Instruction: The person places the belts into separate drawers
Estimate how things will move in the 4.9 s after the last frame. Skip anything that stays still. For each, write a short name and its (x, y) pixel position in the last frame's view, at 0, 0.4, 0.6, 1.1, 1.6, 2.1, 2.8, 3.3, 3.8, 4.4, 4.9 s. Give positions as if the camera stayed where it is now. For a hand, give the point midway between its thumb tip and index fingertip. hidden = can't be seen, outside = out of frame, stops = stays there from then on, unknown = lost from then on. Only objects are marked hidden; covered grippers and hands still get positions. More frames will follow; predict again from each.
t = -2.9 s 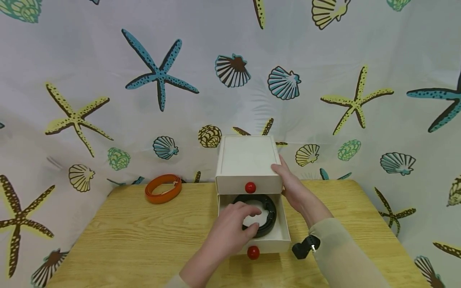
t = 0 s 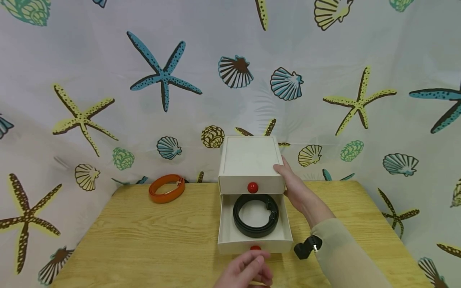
coiled black belt: (256, 215) (256, 215) (256, 215) (256, 215) (256, 215) (256, 215) (255, 212) (255, 208) (255, 204) (254, 201) (254, 198)
white drawer with red knob: (255, 244) (255, 244) (255, 244) (255, 244) (255, 244) (255, 244) (254, 236) (254, 230) (253, 223) (252, 214) (252, 210)
left hand: (252, 244) (253, 253) (253, 255) (250, 249) (248, 245) (247, 243) (246, 235) (246, 229) (245, 222) (244, 213) (244, 208)

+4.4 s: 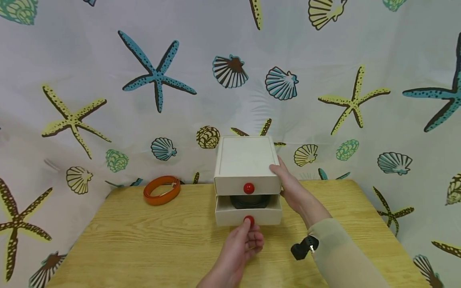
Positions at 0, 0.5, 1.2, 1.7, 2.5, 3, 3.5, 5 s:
white drawer with red knob: (249, 215) (248, 211) (248, 206) stops
left hand: (240, 214) (240, 209) (240, 203) (240, 201) (239, 200) (239, 199) (239, 200) (232, 212)

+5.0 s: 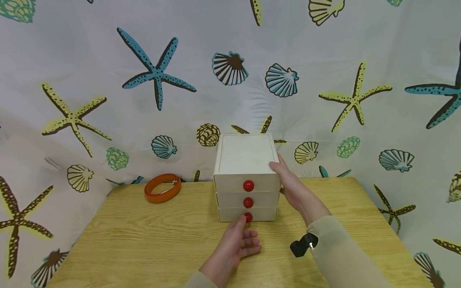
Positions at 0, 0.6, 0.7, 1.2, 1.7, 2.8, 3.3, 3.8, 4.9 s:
white drawer with red knob: (249, 214) (249, 214) (249, 214) (248, 214) (248, 214) (248, 215) (248, 217) (248, 221) (249, 232)
left hand: (233, 209) (235, 208) (236, 208) (237, 209) (238, 209) (238, 210) (238, 212) (238, 217) (239, 230)

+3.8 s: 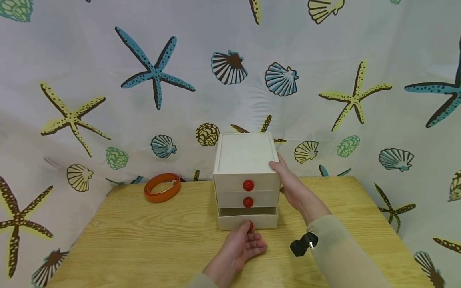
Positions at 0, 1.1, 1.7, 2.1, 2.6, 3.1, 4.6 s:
white drawer with red knob: (248, 220) (249, 232) (248, 240) (249, 246) (249, 251) (250, 254) (252, 256)
left hand: (238, 216) (239, 230) (238, 236) (239, 243) (239, 248) (241, 252) (238, 255)

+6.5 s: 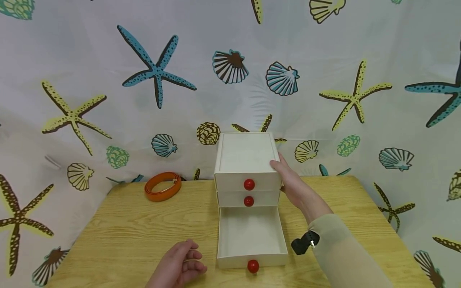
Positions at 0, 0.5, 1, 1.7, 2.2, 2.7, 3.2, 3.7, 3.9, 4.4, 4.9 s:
left hand: (186, 232) (173, 215) (164, 203) (160, 197) (160, 192) (162, 188) stops

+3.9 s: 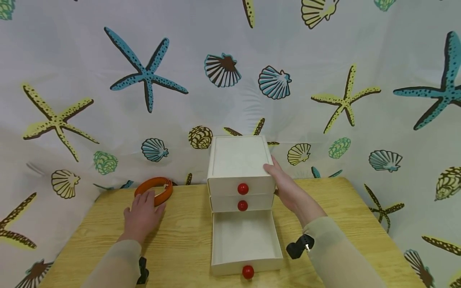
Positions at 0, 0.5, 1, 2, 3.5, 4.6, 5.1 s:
coiled orange belt: (154, 191) (154, 191) (153, 193) (152, 201) (173, 201) (186, 216) (197, 223)
left hand: (155, 193) (155, 194) (156, 195) (156, 200) (171, 204) (183, 220) (194, 228)

